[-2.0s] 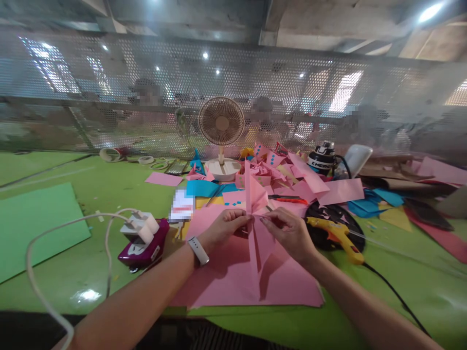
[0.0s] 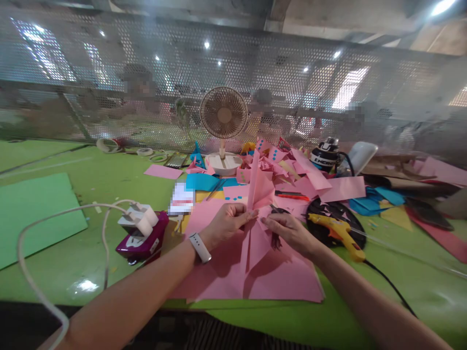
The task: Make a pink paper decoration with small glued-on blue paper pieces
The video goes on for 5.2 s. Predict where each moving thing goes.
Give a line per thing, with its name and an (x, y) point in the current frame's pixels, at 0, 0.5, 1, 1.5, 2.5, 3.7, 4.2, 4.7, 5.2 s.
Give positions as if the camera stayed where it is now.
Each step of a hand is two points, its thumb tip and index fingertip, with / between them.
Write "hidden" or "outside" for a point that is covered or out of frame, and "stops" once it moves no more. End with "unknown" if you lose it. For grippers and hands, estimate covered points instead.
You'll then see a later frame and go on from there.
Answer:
folded pink paper decoration: (255, 221) (254, 220) (255, 219) (255, 223) (255, 225) (257, 232) (260, 236) (260, 225) (258, 230)
left hand: (259, 212)/(249, 226) (259, 211)/(247, 226) (261, 216)/(251, 226) (262, 218)/(251, 227) (259, 219)/(250, 227) (263, 224)/(259, 231) (266, 226)/(252, 234) (258, 212)/(253, 221) (261, 216)/(250, 228)
right hand: (263, 220)/(271, 237) (263, 222)/(272, 236) (263, 222)/(272, 236) (263, 225)/(270, 236) (272, 230)/(271, 237) (267, 214)/(272, 226) (267, 215)/(272, 225) (264, 223)/(270, 231) (270, 217)/(271, 229)

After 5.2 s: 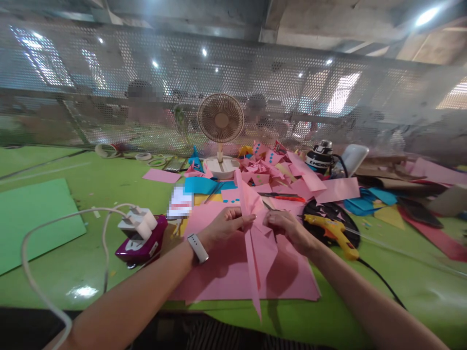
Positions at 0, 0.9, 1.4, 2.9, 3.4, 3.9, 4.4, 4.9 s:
folded pink paper decoration: (255, 231) (252, 229) (253, 236) (242, 212) (240, 208) (242, 205) stops
left hand: (257, 217)/(248, 230) (258, 230)/(250, 236) (257, 237)/(244, 241) (247, 204)/(249, 212) (243, 200)/(248, 208) (249, 203)/(254, 215) (253, 209)/(256, 218) (256, 213)/(257, 215)
right hand: (266, 218)/(268, 230) (270, 214)/(272, 219) (279, 215)/(276, 216) (256, 239)/(247, 232) (259, 224)/(257, 228) (261, 220)/(265, 230) (262, 216)/(269, 228) (263, 213)/(268, 225)

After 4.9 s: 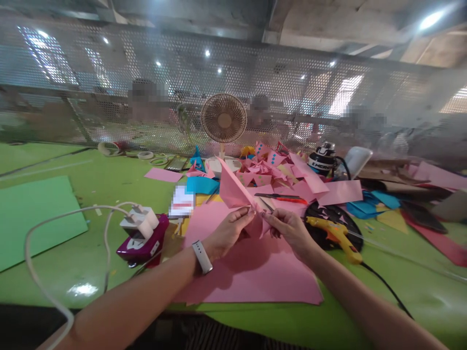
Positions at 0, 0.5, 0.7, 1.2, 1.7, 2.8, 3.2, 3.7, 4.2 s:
left hand: (258, 214)/(260, 216) (260, 214)/(257, 220) (260, 215)/(257, 221) (256, 210)/(260, 214) (254, 208)/(260, 213) (253, 209)/(258, 212) (267, 227)/(265, 220) (268, 230)/(266, 223) (266, 234)/(260, 216)
right hand: (265, 214)/(270, 226) (260, 219)/(267, 231) (259, 219)/(267, 232) (260, 220)/(259, 235) (258, 219)/(257, 231) (262, 218)/(261, 230) (265, 216)/(268, 227) (263, 216)/(269, 231) (269, 212)/(272, 225)

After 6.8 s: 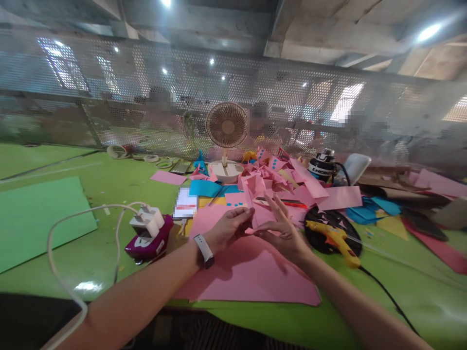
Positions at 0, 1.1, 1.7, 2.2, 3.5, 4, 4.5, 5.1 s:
folded pink paper decoration: (257, 206) (253, 198) (253, 198) (253, 198) (252, 201) (251, 198) (252, 199) (251, 203)
left hand: (256, 212)/(252, 219) (258, 216)/(262, 220) (258, 216)/(260, 220) (258, 216)/(262, 220) (256, 211)/(258, 222) (254, 210)/(258, 212) (253, 210)/(256, 215) (264, 225)/(260, 236)
right hand: (257, 233)/(253, 232) (261, 225)/(264, 231) (261, 224)/(264, 231) (262, 224)/(265, 231) (256, 224)/(254, 236) (264, 218)/(261, 225) (268, 217)/(267, 230) (267, 218)/(267, 233)

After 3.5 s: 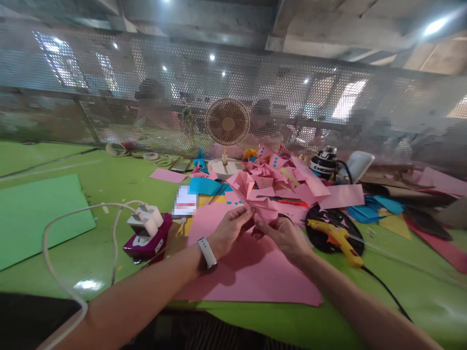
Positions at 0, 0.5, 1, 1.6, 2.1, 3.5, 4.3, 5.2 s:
folded pink paper decoration: (252, 199) (251, 197) (252, 197) (251, 202) (254, 206) (249, 228) (266, 218) (253, 218)
left hand: (256, 210)/(258, 221) (254, 209)/(258, 210) (253, 209)/(256, 214) (264, 225)/(261, 235) (265, 230)/(263, 237) (236, 204)/(243, 195) (240, 196)/(233, 189) (233, 224)/(229, 228)
right hand: (257, 223)/(254, 235) (265, 217)/(261, 224) (268, 216)/(267, 229) (267, 217)/(268, 232) (262, 224)/(265, 233) (280, 201)/(272, 205) (274, 213)/(272, 207) (261, 251)/(256, 239)

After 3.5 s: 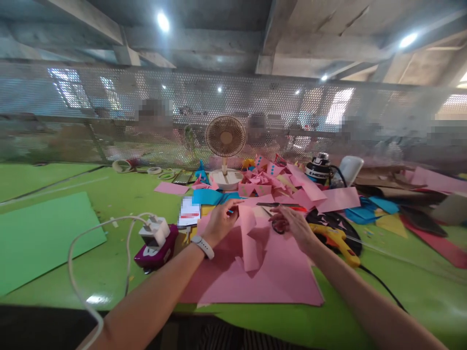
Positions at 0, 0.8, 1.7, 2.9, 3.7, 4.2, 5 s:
folded pink paper decoration: (251, 234) (267, 223) (254, 224) (251, 229) (243, 230) (239, 235) (238, 235)
yellow hot glue gun: (334, 238) (334, 238) (334, 238) (342, 225) (270, 218) (263, 229) (261, 229)
left hand: (238, 211)/(244, 203) (242, 204)/(234, 197) (237, 230)/(232, 234) (232, 237)/(234, 224) (231, 230)/(233, 226) (233, 228)/(234, 226) (233, 225)/(236, 227)
right hand: (279, 207)/(272, 211) (273, 218)/(271, 212) (263, 256)/(259, 245) (336, 237)/(340, 238) (263, 232)/(263, 234) (254, 243)/(254, 238) (252, 244)/(253, 238)

